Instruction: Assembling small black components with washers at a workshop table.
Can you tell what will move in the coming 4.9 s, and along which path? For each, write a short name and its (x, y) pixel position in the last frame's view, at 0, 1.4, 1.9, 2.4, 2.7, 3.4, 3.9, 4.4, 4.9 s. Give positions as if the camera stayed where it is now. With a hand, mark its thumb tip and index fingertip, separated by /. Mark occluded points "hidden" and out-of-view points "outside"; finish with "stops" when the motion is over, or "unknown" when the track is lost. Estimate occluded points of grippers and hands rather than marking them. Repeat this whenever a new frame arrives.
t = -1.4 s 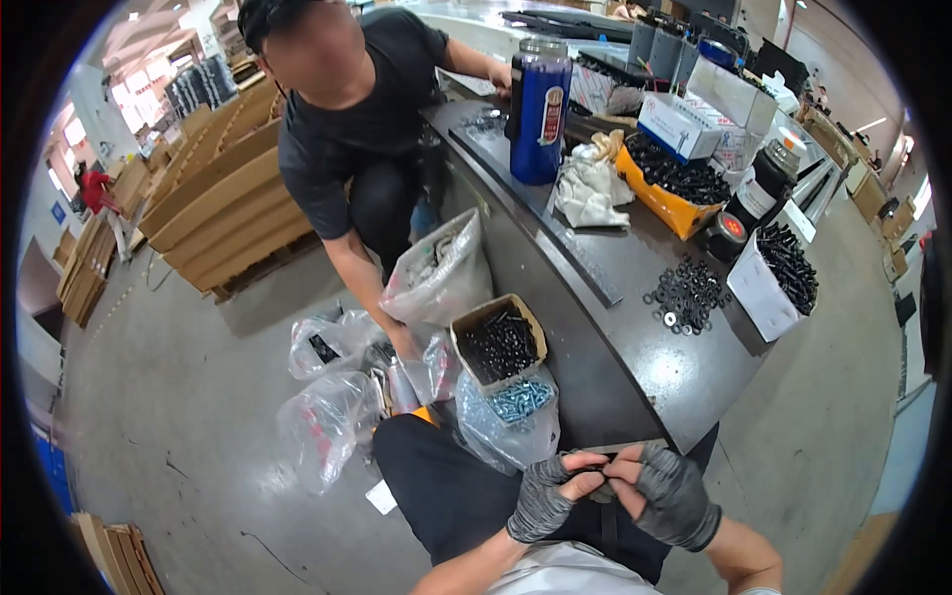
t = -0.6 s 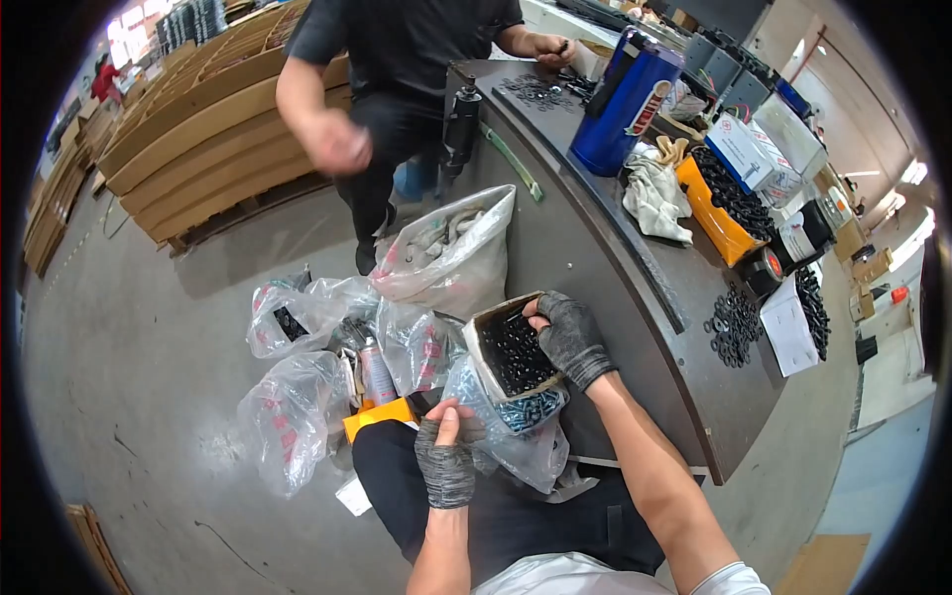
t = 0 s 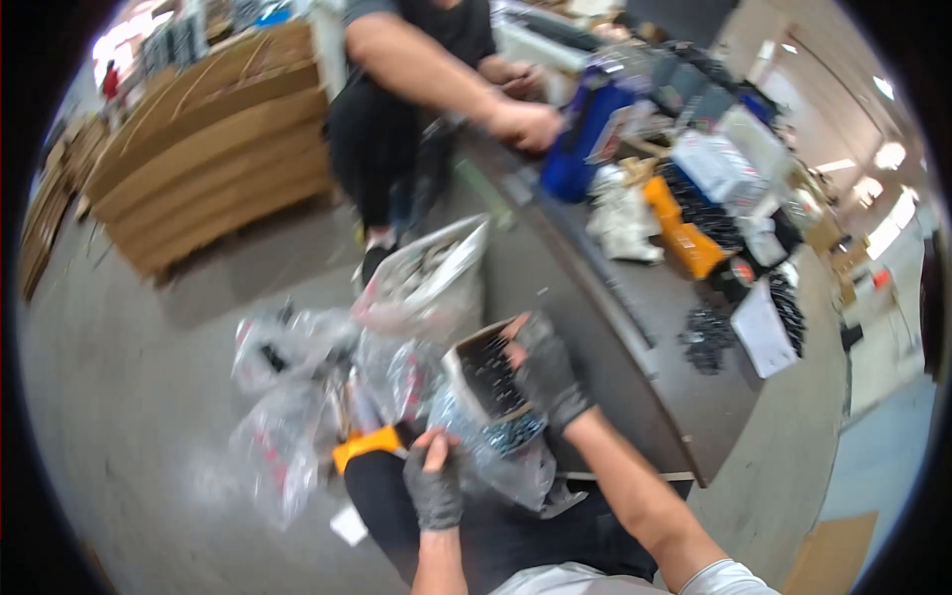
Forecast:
left hand: (429, 441)/(435, 433) (392, 399)/(386, 395) (407, 409)/(399, 403) (390, 408)/(385, 403) (398, 399)/(392, 395) (373, 418)/(369, 407) (389, 421)/(379, 415) (379, 416)/(375, 400) (404, 417)/(393, 405)
right hand: (508, 357)/(502, 346) (535, 541)/(505, 532) (526, 537)/(494, 526) (523, 534)/(506, 527) (521, 537)/(497, 527) (504, 546)/(496, 541) (518, 549)/(513, 540) (494, 517)/(492, 513) (483, 494)/(476, 488)

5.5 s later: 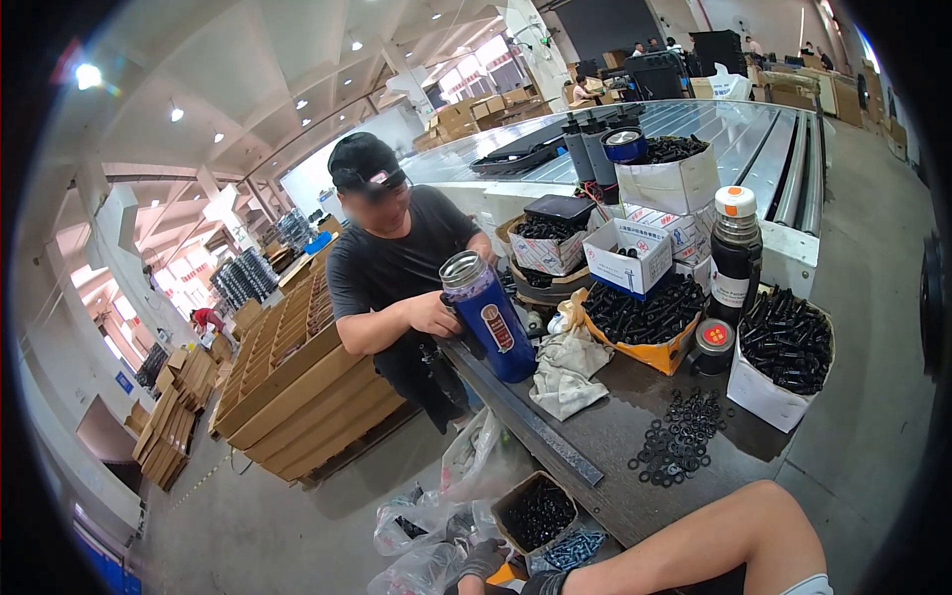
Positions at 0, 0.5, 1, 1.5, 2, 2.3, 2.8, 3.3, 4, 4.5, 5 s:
left hand: (509, 551)/(502, 543) (505, 553)/(502, 546) (507, 553)/(503, 548) (509, 551)/(506, 546) (507, 554)/(502, 550) (498, 561)/(495, 562) (505, 561)/(502, 559) (506, 555)/(502, 551) stops

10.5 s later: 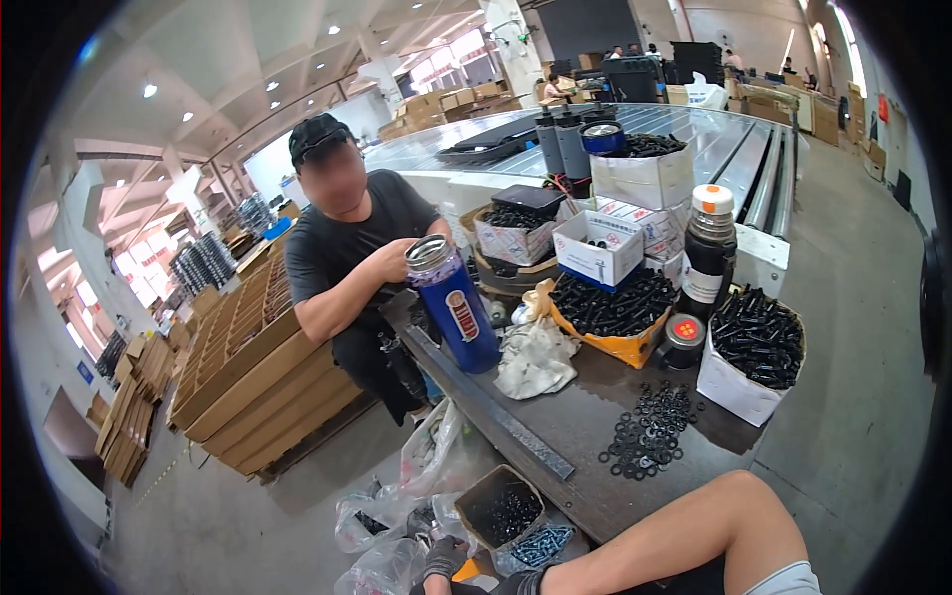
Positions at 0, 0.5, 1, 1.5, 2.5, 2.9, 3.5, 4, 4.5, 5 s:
left hand: (467, 545)/(461, 544) (467, 546)/(462, 544) (466, 545)/(461, 544) (456, 549)/(450, 546) (337, 576)/(336, 569) outside (386, 529)/(373, 524) (418, 508)/(414, 503) (429, 518)/(431, 513) (433, 559)/(438, 557)
right hand: outside outside outside outside/(498, 591) outside (533, 572)/(520, 563) (531, 577)/(535, 562) (548, 572)/(547, 553) (540, 584)/(528, 572) (529, 593)/(533, 580)

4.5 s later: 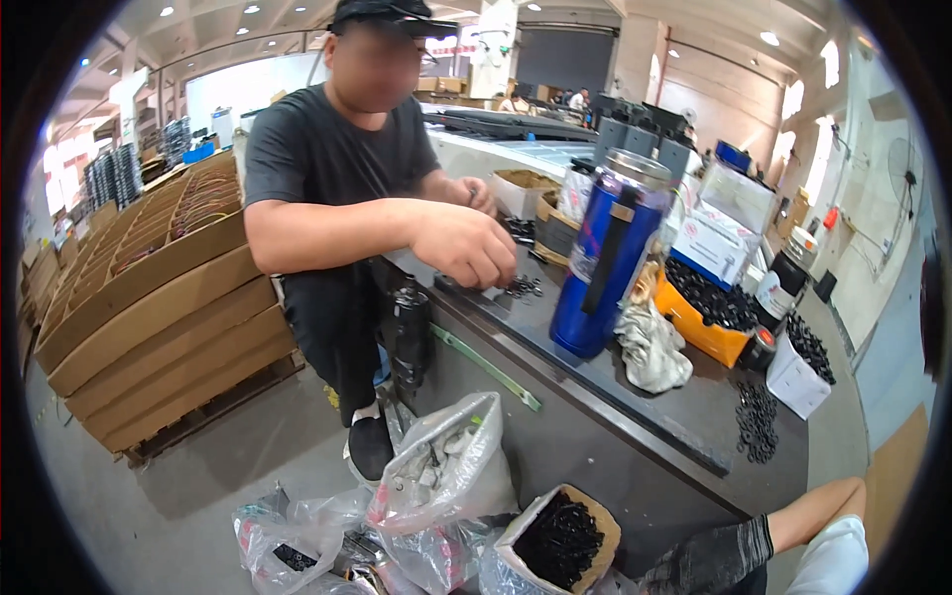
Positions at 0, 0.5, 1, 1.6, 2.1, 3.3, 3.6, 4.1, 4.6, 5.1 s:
handful of black bolts: hidden hidden hidden (668, 373) hidden (693, 375) stops
left hand: (358, 542)/(359, 536) (372, 593)/(377, 591) outside (679, 331)/(666, 341) (680, 364)/(668, 349) (484, 538)/(483, 558) (442, 547)/(454, 571) (442, 556)/(449, 581) (425, 560)/(440, 578) (417, 555)/(433, 573)
right hand: outside outside outside (600, 570)/(584, 565) (585, 570)/(557, 566) (621, 561)/(606, 551) (625, 551)/(611, 542) (634, 554)/(623, 543) (631, 554)/(623, 539) (631, 548)/(617, 534)

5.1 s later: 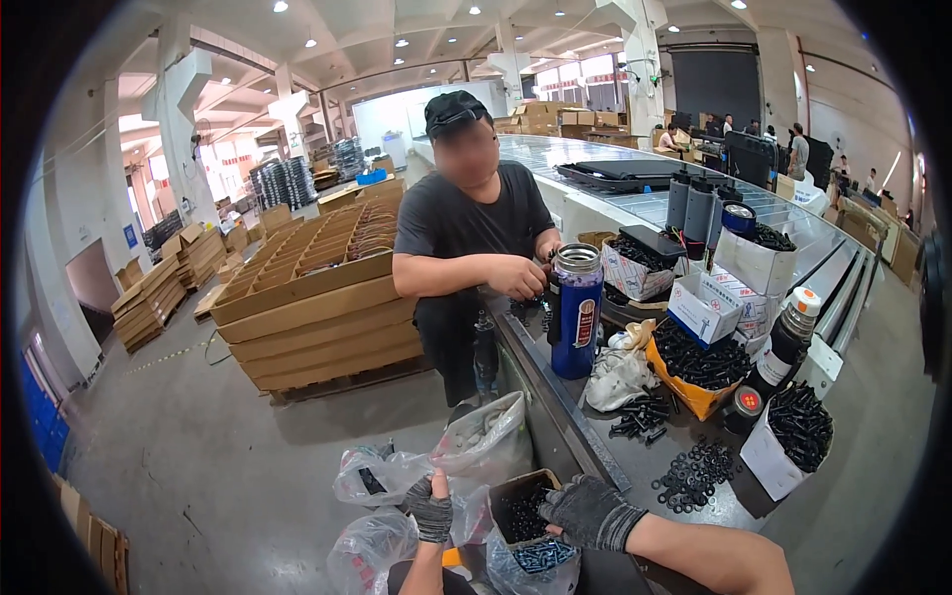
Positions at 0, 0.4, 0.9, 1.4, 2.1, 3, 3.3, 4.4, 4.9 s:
left hand: (436, 473)/(441, 493) (441, 473)/(445, 493) (444, 471)/(446, 491) (443, 463)/(485, 437) (415, 422)/(456, 407) (351, 549)/(361, 551) (375, 594)/(378, 591) (449, 508)/(450, 503) (452, 520)/(452, 514)
right hand: (554, 530)/(552, 515) (554, 531)/(553, 517) (552, 532)/(551, 516) (534, 498)/(530, 455) (538, 503)/(546, 436) (542, 516)/(532, 455) (542, 529)/(520, 483) (523, 532)/(514, 508) (531, 540)/(518, 520)

